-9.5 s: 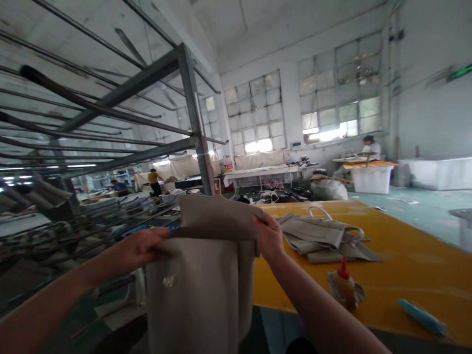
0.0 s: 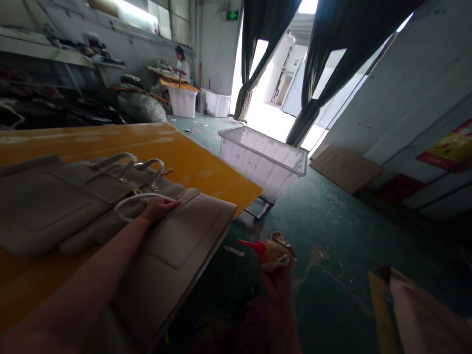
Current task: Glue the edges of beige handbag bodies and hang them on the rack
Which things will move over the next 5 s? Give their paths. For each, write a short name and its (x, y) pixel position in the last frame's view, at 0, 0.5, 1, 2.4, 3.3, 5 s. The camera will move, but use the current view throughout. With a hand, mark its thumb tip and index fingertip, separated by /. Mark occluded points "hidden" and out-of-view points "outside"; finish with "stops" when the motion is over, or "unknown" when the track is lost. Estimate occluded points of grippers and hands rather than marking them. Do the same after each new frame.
beige handbag body: (173, 258) (169, 266) (163, 266) (162, 265) (164, 256) (175, 254)
glue bottle with red nozzle: (273, 253) (268, 269) (270, 273) (267, 274) (270, 272) (264, 226)
right hand: (286, 258)/(281, 246) (283, 273)/(276, 260) (296, 274)/(278, 260) (279, 273)/(272, 264) (282, 267)/(272, 266) (266, 226)/(274, 220)

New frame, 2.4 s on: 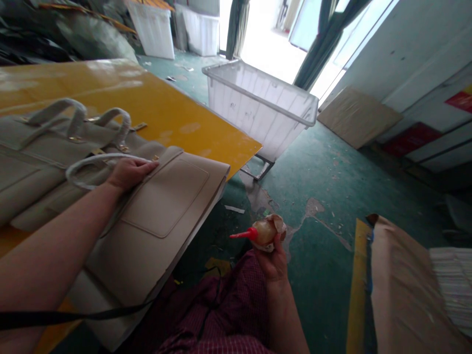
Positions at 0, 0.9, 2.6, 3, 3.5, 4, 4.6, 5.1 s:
beige handbag body: (151, 231) (151, 223) (162, 221) (164, 221) (168, 223) (168, 218) (170, 213) (173, 213)
glue bottle with red nozzle: (264, 233) (268, 231) (262, 187) (257, 192) (251, 207) (237, 226) (227, 249) (221, 261)
left hand: (156, 165)/(156, 172) (157, 166)/(155, 171) (159, 161)/(152, 173) (158, 161)/(152, 174) (158, 161)/(150, 174) stops
right hand: (277, 233)/(270, 224) (280, 226)/(270, 225) (264, 187)/(274, 180) (259, 193)/(271, 183) (254, 206)/(265, 193) (242, 224)/(251, 210) (231, 248)/(241, 229) (225, 260)/(233, 238)

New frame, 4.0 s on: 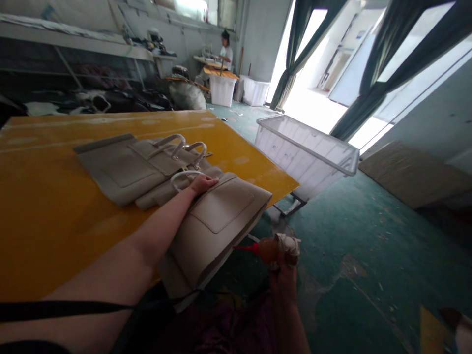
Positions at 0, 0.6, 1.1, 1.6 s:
glue bottle with red nozzle: (273, 250) (263, 268) (255, 278) (245, 292)
right hand: (279, 249)/(286, 239) (268, 267)/(277, 254) (262, 277)/(267, 261) (252, 293)/(258, 270)

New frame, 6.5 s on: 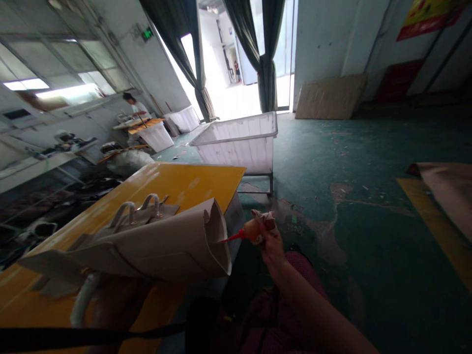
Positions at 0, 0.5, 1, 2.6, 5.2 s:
beige handbag body: (151, 246) (151, 245) (156, 246) (158, 245) (153, 305)
glue bottle with red nozzle: (255, 228) (256, 229) (253, 225) (256, 239) hidden
left hand: (138, 280)/(144, 285) (144, 282)/(146, 285) (143, 281)/(148, 285) (147, 283)/(149, 288) (90, 239)/(104, 241)
right hand: (260, 223)/(264, 219) (261, 225)/(267, 220) (257, 223)/(264, 215) (263, 234)/(267, 224) unknown

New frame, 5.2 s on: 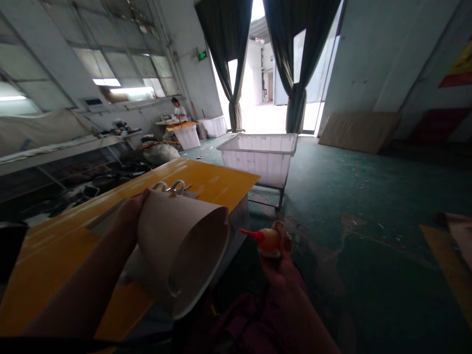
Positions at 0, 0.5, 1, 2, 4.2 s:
beige handbag body: (177, 248) (201, 230) (202, 230) (205, 230) (206, 210)
glue bottle with red nozzle: hidden hidden (264, 210) (258, 232) (269, 253)
left hand: (153, 192)/(160, 195) (184, 199)/(192, 202) unknown

